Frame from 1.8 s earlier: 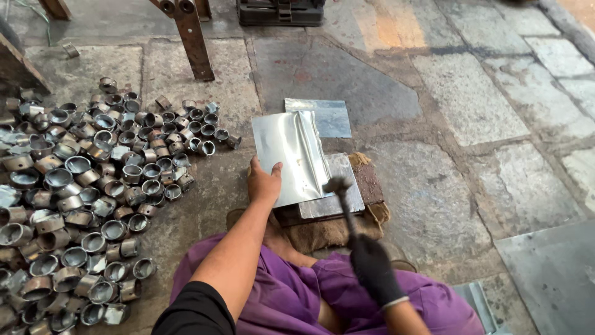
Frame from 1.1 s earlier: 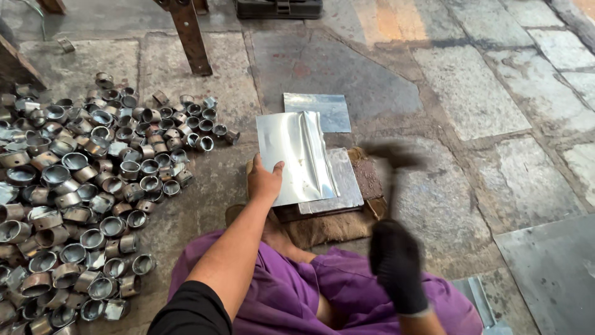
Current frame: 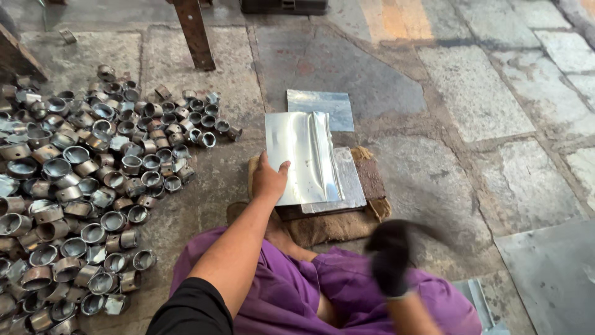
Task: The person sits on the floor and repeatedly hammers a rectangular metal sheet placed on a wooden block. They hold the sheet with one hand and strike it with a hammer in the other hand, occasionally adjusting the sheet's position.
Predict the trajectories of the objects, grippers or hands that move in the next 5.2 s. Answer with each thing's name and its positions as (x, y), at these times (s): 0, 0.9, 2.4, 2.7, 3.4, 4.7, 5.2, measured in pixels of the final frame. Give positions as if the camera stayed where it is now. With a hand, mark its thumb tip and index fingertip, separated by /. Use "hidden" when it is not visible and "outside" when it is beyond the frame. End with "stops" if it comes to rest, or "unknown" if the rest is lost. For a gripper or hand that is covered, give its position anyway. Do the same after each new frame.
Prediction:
creased shiny metal sheet: (301, 158) (302, 161) (305, 161) (303, 165) (306, 169) (308, 173) (314, 180)
ball-peen hammer: (432, 233) (521, 181) (520, 292) (553, 186) (542, 181) (354, 187) (352, 197)
black work glove: (390, 258) (455, 252) (426, 262) (457, 260) (453, 262) (371, 249) (398, 240)
left hand: (287, 163)/(265, 152) (287, 164)/(267, 152) (290, 167)/(267, 151) (288, 169)/(266, 150) (290, 171)/(268, 153) (291, 178)/(271, 159) (300, 177)/(288, 162)
right hand: (384, 229)/(378, 227) (447, 233)/(459, 213) (384, 237)/(385, 231) (470, 233)/(458, 226) (466, 239)/(447, 223) (350, 221)/(347, 232) (419, 211)/(388, 202)

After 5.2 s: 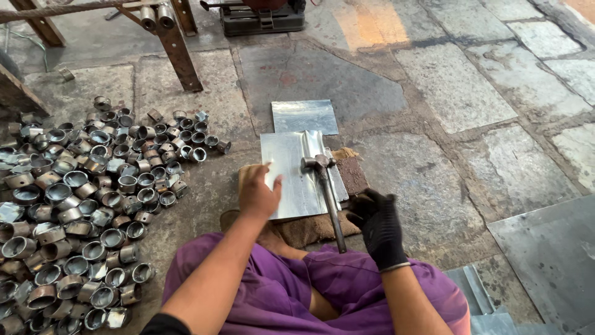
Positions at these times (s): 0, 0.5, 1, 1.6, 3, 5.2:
creased shiny metal sheet: (296, 175) (296, 175) (296, 175) (296, 175) (284, 160) (295, 166)
ball-peen hammer: (326, 186) (326, 186) (326, 186) (326, 186) (328, 186) (507, 179)
black work glove: (378, 226) (392, 230) (362, 234) (214, 156) (223, 203) (223, 203)
left hand: (282, 175)/(269, 162) (379, 276)/(377, 263) (341, 208)/(345, 204) (200, 167)/(201, 161) (275, 164)/(263, 164) (282, 174)/(262, 158)
right hand: (393, 196)/(367, 191) (414, 202)/(386, 190) (348, 211)/(341, 208) (307, 269)/(301, 256) (338, 208)/(344, 193) (522, 206)/(500, 188)

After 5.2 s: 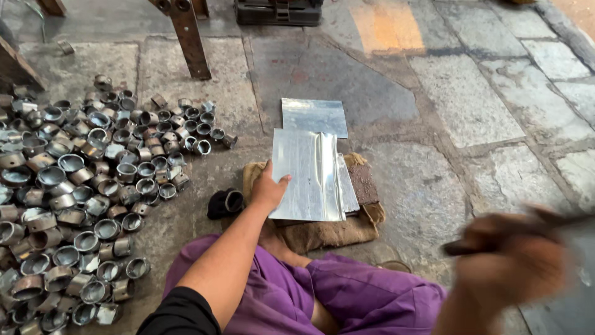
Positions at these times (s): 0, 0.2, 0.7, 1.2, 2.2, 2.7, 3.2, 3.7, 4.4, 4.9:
creased shiny metal sheet: (306, 175) (306, 177) (307, 184) (306, 185) (307, 190) (308, 185) (305, 189) (303, 196) stops
ball-peen hammer: (553, 223) (535, 287) (557, 247) (449, 169) (364, 208) (559, 282) (547, 246) (444, 158) (569, 175) (378, 176)
left hand: (289, 180)/(269, 161) (290, 179)/(269, 161) (289, 183)/(269, 165) (288, 183)/(269, 164) (287, 187)/(269, 169) (288, 185)/(269, 166) (286, 186)/(272, 168) (283, 189)/(270, 169) stops
right hand: (558, 250)/(534, 228) (438, 236)/(430, 225) (552, 255)/(524, 235) (426, 223)/(431, 217) (394, 233)/(393, 227) (501, 249)/(505, 232) (575, 253)/(536, 249) (432, 223)/(442, 210) (494, 224)/(497, 213) (390, 228)/(393, 214)

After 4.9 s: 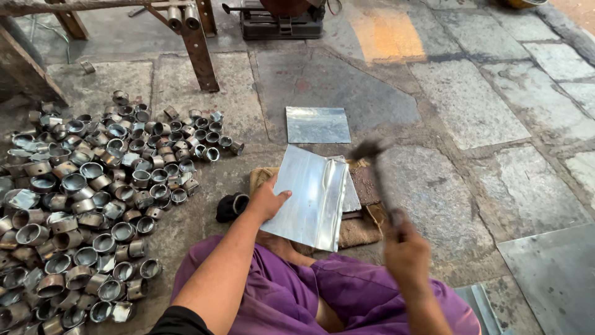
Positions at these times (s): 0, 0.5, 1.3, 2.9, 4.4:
ball-peen hammer: (377, 175) (369, 198) (370, 175) (538, 192) (506, 214)
right hand: (390, 226)/(394, 213) (384, 239)/(390, 225) (385, 225)/(390, 214) (553, 198)/(527, 185) (422, 209)/(422, 206)

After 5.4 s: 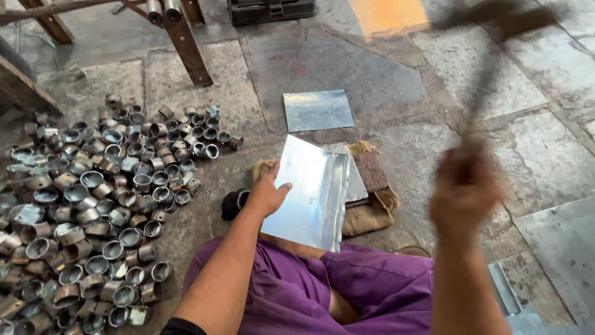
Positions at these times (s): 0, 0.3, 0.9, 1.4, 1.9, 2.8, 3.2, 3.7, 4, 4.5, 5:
creased shiny metal sheet: (308, 193) (307, 188) (307, 189) (305, 192) (305, 191) (303, 196) (304, 194) (314, 183) (316, 186) (315, 182) (316, 177)
ball-peen hammer: (486, 70) (498, 158) (459, 126) (460, 91) (407, 112) (372, 145) (353, 162) (394, 140) (415, 171) (392, 172) (515, 177)
left hand: (290, 182)/(276, 157) (290, 182)/(276, 157) (289, 182)/(276, 158) (288, 182)/(277, 157) (289, 182)/(278, 157) (286, 185)/(277, 159) (287, 184)/(279, 163) (288, 179)/(269, 159) (243, 266)/(255, 274) (284, 165)/(272, 168) (295, 167)/(282, 152)
right hand: (450, 146)/(451, 144) (414, 180)/(418, 178) (416, 168)/(412, 169) (419, 170)/(435, 152) (397, 182)/(407, 164) (386, 191)/(394, 174) (371, 203)/(375, 184) (387, 189)/(392, 175) (405, 186)/(402, 188) (387, 197)/(390, 188) (455, 200)/(474, 176)

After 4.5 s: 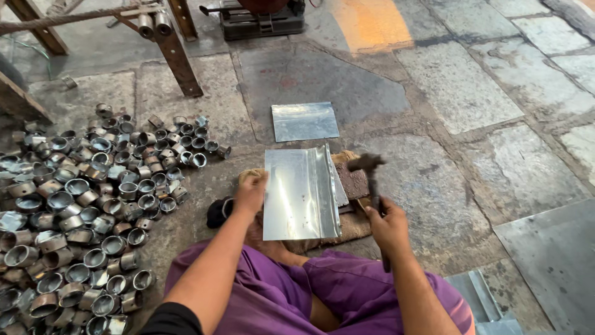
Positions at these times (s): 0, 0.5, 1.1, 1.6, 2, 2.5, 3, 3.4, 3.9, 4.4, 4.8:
creased shiny metal sheet: (299, 194) (300, 189) (297, 186) (296, 182) (292, 184) (289, 180) (285, 179) (282, 177) stops
ball-peen hammer: (372, 183) (467, 181) (432, 182) (446, 155) (351, 169) (327, 191) (328, 195) (462, 177) (402, 170) (330, 215) (359, 205)
left hand: (270, 178)/(259, 182) (280, 180)/(268, 166) (277, 177)/(269, 165) (276, 174)/(269, 164) (272, 175)/(265, 167) (266, 173)/(260, 165) (262, 171)/(253, 164) (258, 169)/(250, 162) (256, 169)/(247, 162) (255, 171)/(247, 164) (262, 178)/(258, 175)
right hand: (368, 207)/(371, 199) (417, 203)/(434, 181) (393, 198)/(399, 182) (404, 194)/(418, 171) (358, 202)/(365, 178) (344, 217)/(350, 195) (343, 215)/(345, 201) (410, 215)/(427, 191) (386, 217)/(394, 198) (344, 245)/(347, 225) (361, 231)/(359, 225)

